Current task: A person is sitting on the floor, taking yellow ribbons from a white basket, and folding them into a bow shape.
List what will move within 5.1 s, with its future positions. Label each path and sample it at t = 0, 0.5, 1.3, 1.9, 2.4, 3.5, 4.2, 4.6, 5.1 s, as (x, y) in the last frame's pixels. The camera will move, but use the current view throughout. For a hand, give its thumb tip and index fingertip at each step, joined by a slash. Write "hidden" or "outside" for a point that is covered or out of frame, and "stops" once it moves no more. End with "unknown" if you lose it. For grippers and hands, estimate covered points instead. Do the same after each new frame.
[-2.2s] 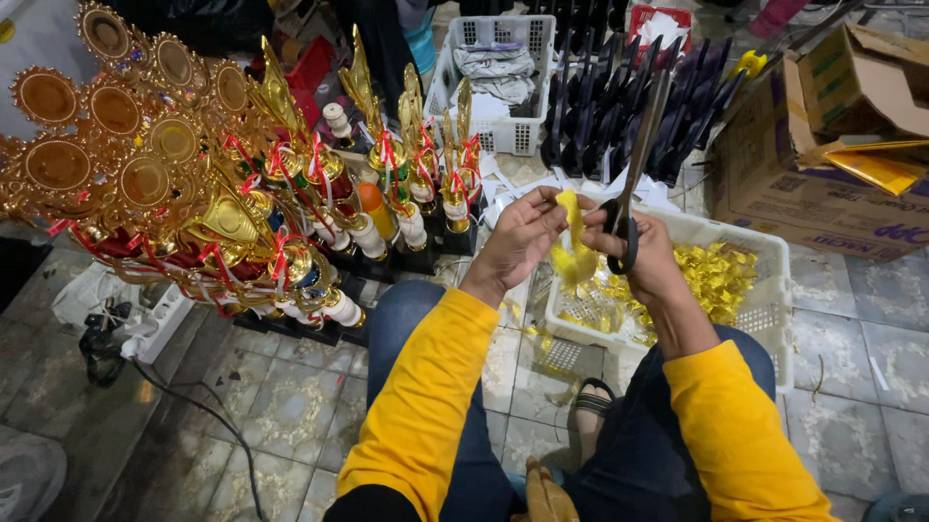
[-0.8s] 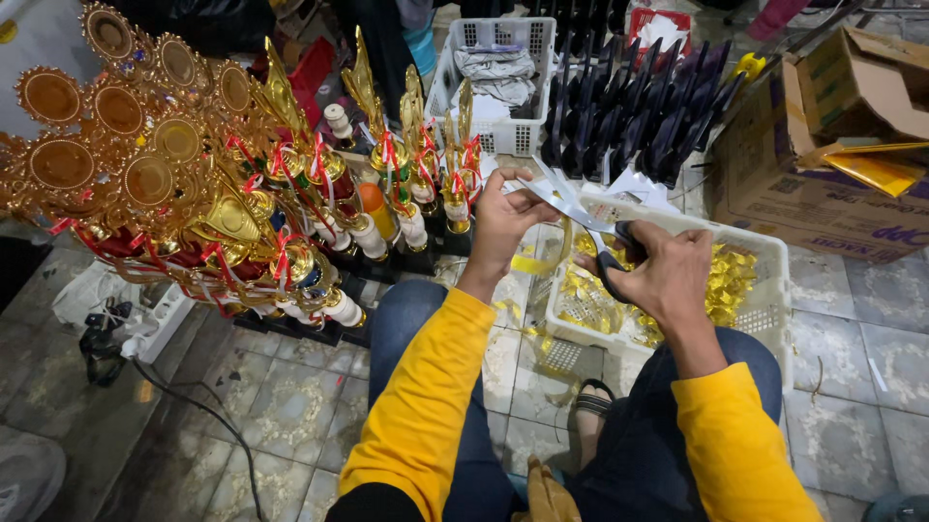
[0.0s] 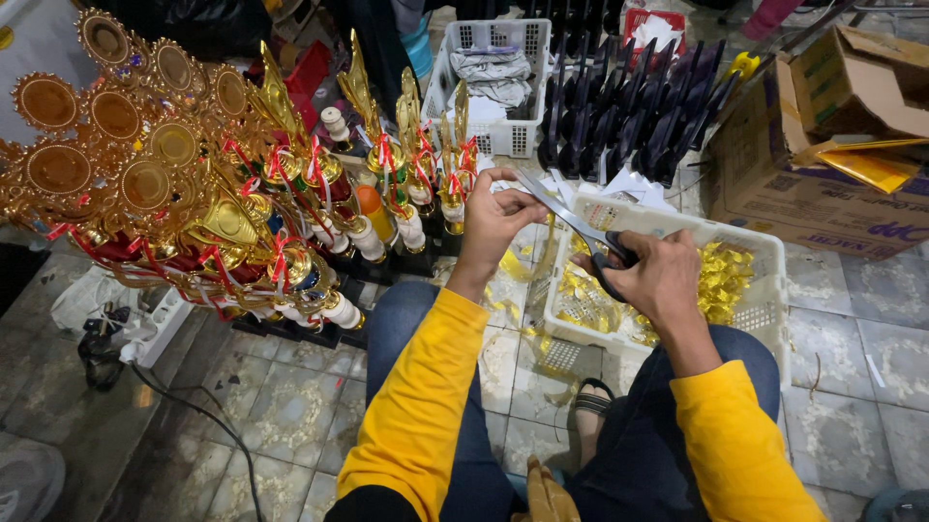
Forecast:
black-handled scissors: (584, 229) (566, 228) (599, 205) (717, 180) (682, 208) (619, 198) (627, 199) (581, 223) (575, 226)
long yellow ribbon strip: (531, 252) (521, 250) (548, 255) (603, 229) (554, 237) (573, 252) (579, 248) (553, 245) (549, 260)
left hand: (547, 210)/(515, 177) (539, 214)/(506, 177) (559, 227)/(541, 189) (575, 256)/(581, 263) (551, 237)/(545, 235) (563, 219)/(555, 212) (561, 217)/(558, 204) (548, 207)/(523, 175) (547, 207)/(512, 173)
right hand: (596, 267)/(621, 268) (565, 267)/(606, 262) (561, 246)/(567, 230) (641, 190)/(655, 186) (630, 207)/(648, 190) (579, 245)/(579, 232) (588, 245)/(587, 231) (567, 272)/(603, 257) (572, 268)/(614, 260)

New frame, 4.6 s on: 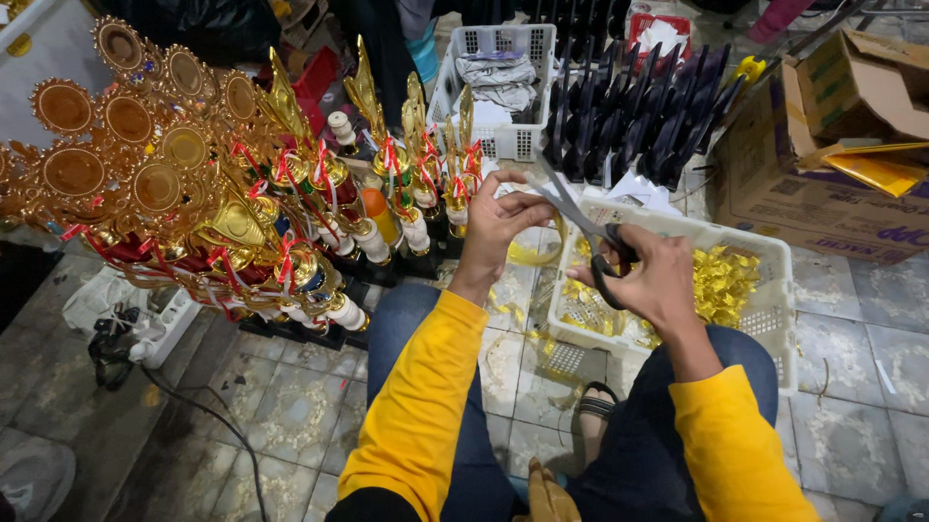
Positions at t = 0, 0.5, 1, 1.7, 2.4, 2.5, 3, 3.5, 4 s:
black-handled scissors: (584, 225) (578, 228) (581, 232) (632, 216) (600, 333) (586, 338) (544, 327) (616, 303) hidden
white basket of yellow bows: (675, 291) (675, 291) (675, 291) (675, 291) (675, 291) (675, 291) (601, 293) stops
long yellow ribbon strip: (556, 246) (551, 261) (540, 254) (576, 239) (573, 253) (578, 256) (565, 258) (546, 325) hidden
left hand: (551, 209)/(526, 177) (550, 209)/(516, 175) (546, 211)/(510, 177) (575, 234)/(573, 201) (575, 263)/(573, 252) (575, 269)/(574, 258) (563, 267)/(563, 254) (555, 310)/(527, 307) (561, 232)/(569, 216)
right hand: (570, 273)/(606, 259) (575, 270)/(616, 262) (600, 271)/(625, 274) (582, 245)/(594, 228) (598, 342)/(602, 320) (595, 350)/(593, 332) (536, 342)/(539, 328) (615, 308)/(623, 317) (498, 362)/(492, 366)

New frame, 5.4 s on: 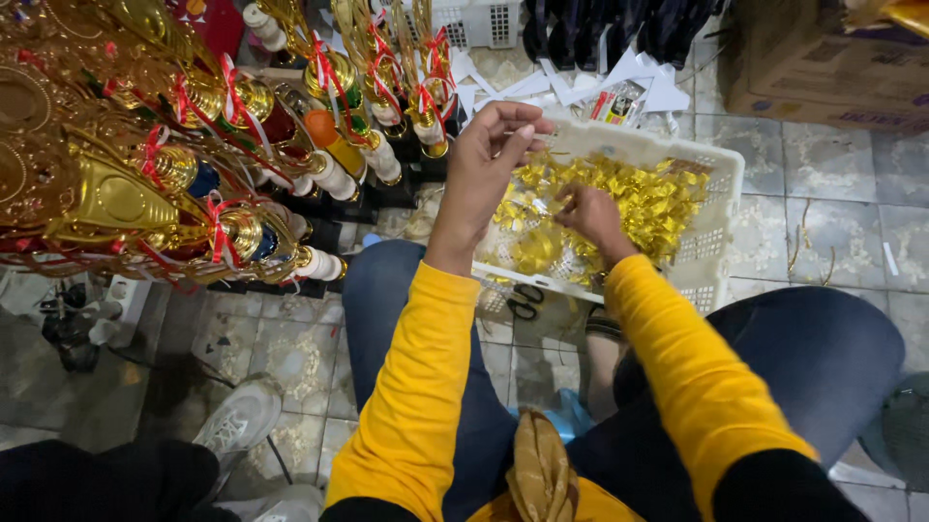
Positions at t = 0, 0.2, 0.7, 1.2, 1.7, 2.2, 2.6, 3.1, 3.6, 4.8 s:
short yellow ribbon piece: (559, 207) (573, 175) (596, 177) (625, 154) (611, 154) (618, 143) (612, 141) (609, 142) (606, 139) (613, 152)
left hand: (532, 128)/(538, 112) (568, 181)/(562, 164) (581, 184)/(589, 193) (580, 174)/(597, 170) (610, 164)/(604, 145) (616, 177)/(601, 141) (610, 164)/(601, 143) (619, 166)/(607, 153) (615, 162)/(604, 154) (613, 166)/(595, 138)
right hand: (557, 220)/(559, 200) (589, 188)/(577, 155) (611, 163)/(587, 167) (657, 151)/(649, 168) (600, 177)/(614, 154) (619, 169)/(630, 134) (613, 174)/(635, 108) (619, 167)/(643, 104) (618, 173)/(634, 110) (617, 174)/(637, 115)

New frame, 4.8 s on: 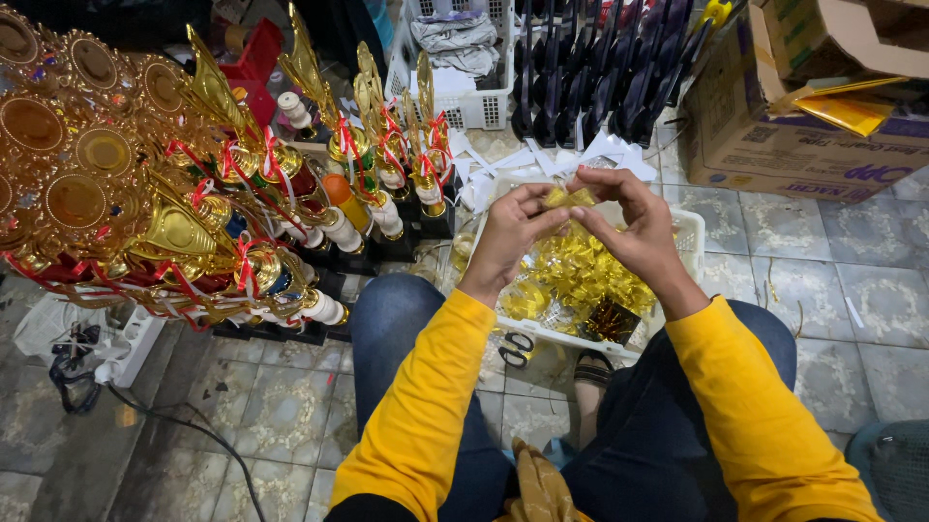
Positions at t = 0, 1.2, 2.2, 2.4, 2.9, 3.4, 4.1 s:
gold twist tie: hidden hidden (560, 186) (572, 194) (565, 212) stops
left hand: (569, 211)/(557, 190) (567, 206)/(555, 201) (557, 192)/(555, 198) (559, 193)/(561, 198) (568, 198)/(556, 195) (557, 193)/(553, 180) (560, 199)/(559, 194)
right hand: (569, 213)/(580, 169) (613, 317)/(618, 316) (578, 213)/(584, 194) (581, 213)/(583, 198) (573, 209)/(572, 195) (563, 212)/(582, 188) (579, 213)/(572, 197)

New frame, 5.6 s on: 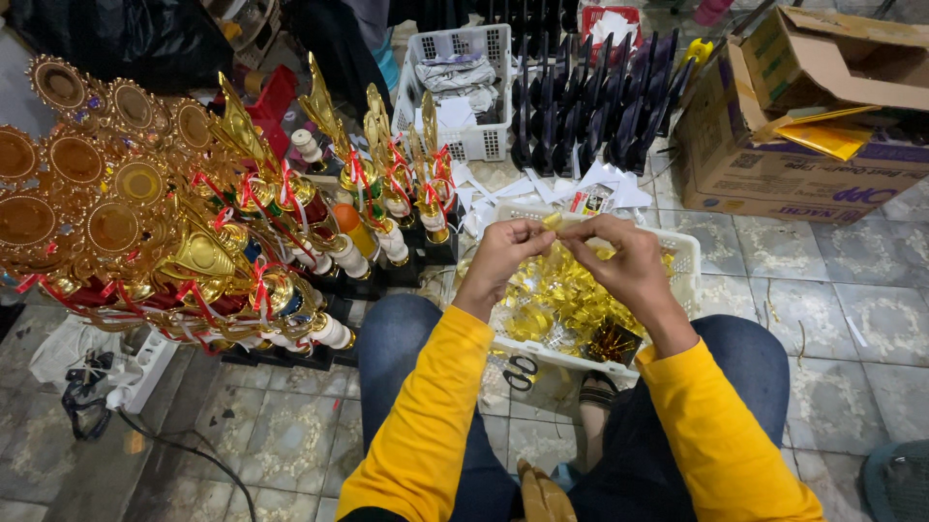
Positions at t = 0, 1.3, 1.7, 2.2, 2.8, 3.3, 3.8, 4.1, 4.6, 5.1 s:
short yellow ribbon piece: (560, 226) (567, 227) (569, 242) (565, 229) (578, 213) (564, 244) hidden hidden hidden hidden
short yellow ribbon piece: hidden hidden hidden hidden hidden hidden hidden hidden (537, 291) (552, 244)
left hand: (558, 234)/(552, 232) (565, 245)/(563, 235) (558, 240)/(563, 242) (564, 240)/(563, 232) (564, 223)/(569, 219) (565, 252)/(567, 243) (538, 262)/(530, 231) (533, 268)/(528, 244) (527, 267)/(526, 250) (548, 241)/(556, 248)
right hand: (569, 242)/(560, 236) (572, 235)/(572, 236) (575, 249)/(572, 262) (574, 240)/(573, 238) (584, 231)/(580, 222) (564, 245)/(568, 236) (559, 329)/(559, 311) (540, 341)/(534, 327) (533, 306)/(536, 289) (558, 241)/(567, 239)

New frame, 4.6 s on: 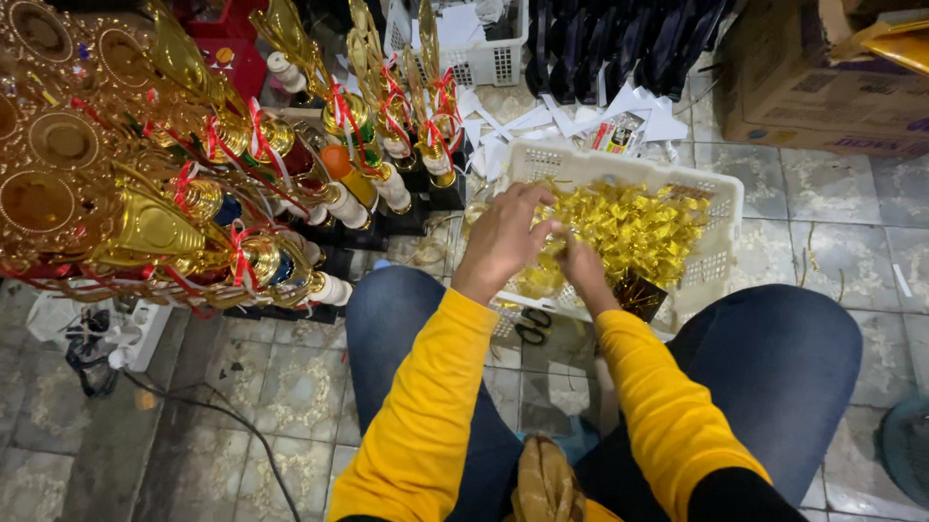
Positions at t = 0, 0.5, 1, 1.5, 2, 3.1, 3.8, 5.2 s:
short yellow ribbon piece: (556, 239) (586, 200) (621, 171) (613, 160) (614, 179) (603, 182) (615, 172) (607, 182)
left hand: (554, 227)/(552, 205) (582, 197)/(589, 202) (572, 187)/(578, 189) (570, 185)/(569, 169) (602, 210)/(597, 195) (583, 209)/(582, 189) (607, 212)/(591, 173) (611, 204)/(595, 199)
right hand: (551, 256)/(555, 237) (595, 197)/(606, 196) (664, 179)/(645, 165) (666, 176)/(640, 184) (674, 158)/(629, 153) (631, 185)/(621, 195) (614, 195)/(634, 154) (614, 200)/(620, 147)

